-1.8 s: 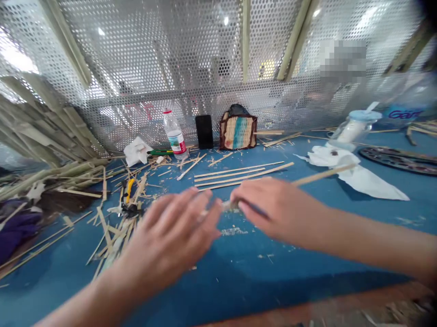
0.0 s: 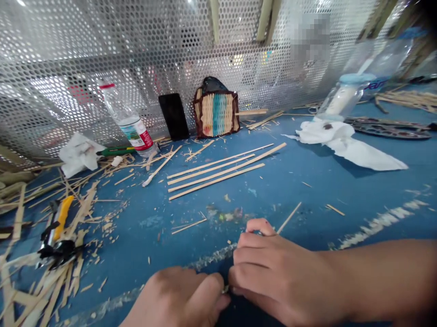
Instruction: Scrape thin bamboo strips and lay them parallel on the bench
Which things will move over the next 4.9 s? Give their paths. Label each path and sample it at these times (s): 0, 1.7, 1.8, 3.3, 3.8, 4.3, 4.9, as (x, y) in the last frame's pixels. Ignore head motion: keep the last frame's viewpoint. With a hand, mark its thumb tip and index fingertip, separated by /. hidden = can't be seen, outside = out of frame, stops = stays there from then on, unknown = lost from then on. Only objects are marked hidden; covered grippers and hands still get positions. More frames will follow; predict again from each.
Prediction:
thin flat bamboo strip: (261, 252) (257, 237) (253, 236) (253, 226) (256, 228) (257, 223) (251, 225)
small white paper wrap: hidden hidden hidden (198, 260) (204, 255) (196, 253) (186, 252)
right hand: (239, 287)/(245, 291) (242, 254)/(244, 262) (241, 251)/(244, 259) (241, 237)/(242, 245) (242, 241)/(245, 246) (242, 237)/(247, 242) (243, 233)/(246, 239)

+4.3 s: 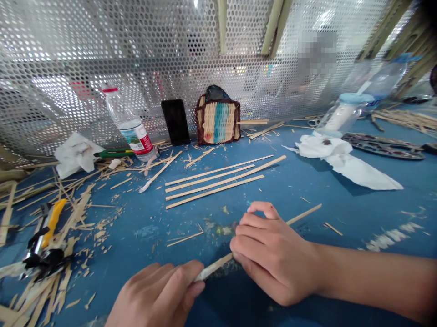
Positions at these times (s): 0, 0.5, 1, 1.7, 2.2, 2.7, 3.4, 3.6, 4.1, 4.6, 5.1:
thin flat bamboo strip: (256, 242) (250, 244) (257, 252) (259, 257) (259, 258) (262, 257) (259, 254) (267, 256) (269, 259) (274, 253) (277, 270)
small white paper wrap: (191, 273) (182, 270) (202, 274) (191, 268) (209, 278) (208, 289) (209, 276) (207, 280) (206, 284) (212, 274) (215, 288)
right hand: (240, 256)/(245, 262) (242, 252)/(244, 258) (231, 268)/(229, 267) (234, 274)/(243, 281) (233, 271)/(246, 285) (237, 271)/(247, 284) (239, 267)/(243, 279) (241, 273)/(242, 279) (242, 277)/(238, 283) (238, 269)/(246, 279) (232, 290)/(236, 292)

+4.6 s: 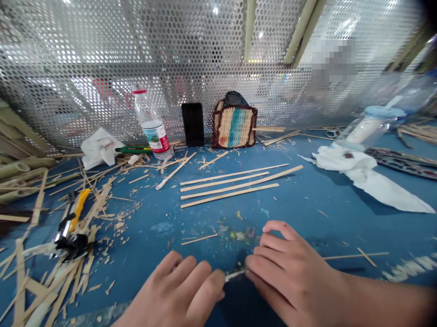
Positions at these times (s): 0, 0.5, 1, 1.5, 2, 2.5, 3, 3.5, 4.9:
thin flat bamboo strip: (294, 263) (297, 281) (289, 264) (292, 272) (282, 280) (289, 279) (285, 264) (284, 278) (297, 286)
small white paper wrap: (229, 276) (231, 290) (226, 280) (220, 290) (230, 326) (234, 307) (224, 304) hidden (236, 304)
left hand: (220, 287)/(221, 279) (219, 289)/(220, 296) (215, 285)/(213, 297) (221, 294)/(217, 279) outside/(230, 309) (223, 310)/(215, 318) (223, 323)/(216, 321) outside/(209, 323) outside/(225, 317)
right hand: (255, 275)/(262, 286) (249, 294)/(251, 298) (243, 284)/(249, 289) (249, 290)/(249, 285) (250, 279)/(253, 285) (248, 318)/(259, 304) (246, 299)/(257, 285) (250, 313)/(261, 304) (245, 314)/(252, 307)

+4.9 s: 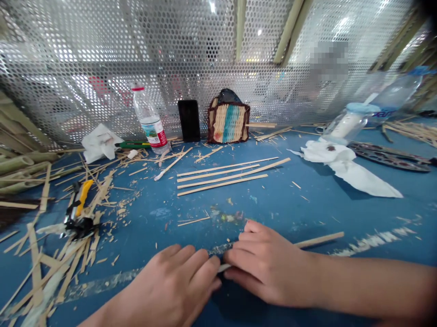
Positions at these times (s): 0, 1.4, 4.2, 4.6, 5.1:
thin flat bamboo strip: (273, 253) (269, 265) (253, 237) (253, 238) (242, 195)
left hand: (218, 289)/(214, 278) (224, 303)/(208, 308) unknown
right hand: (230, 275)/(237, 272) (240, 292)/(244, 292) (232, 247)/(223, 236) (232, 247)/(224, 236) (237, 197)/(228, 190)

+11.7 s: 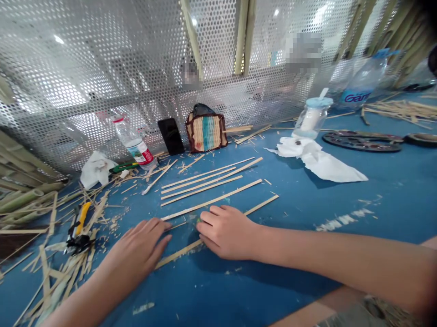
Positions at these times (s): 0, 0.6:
thin flat bamboo strip: (218, 232) (213, 212)
left hand: (170, 238)/(174, 229) (150, 197)/(153, 195)
right hand: (201, 236)/(205, 232) (203, 221)/(201, 223)

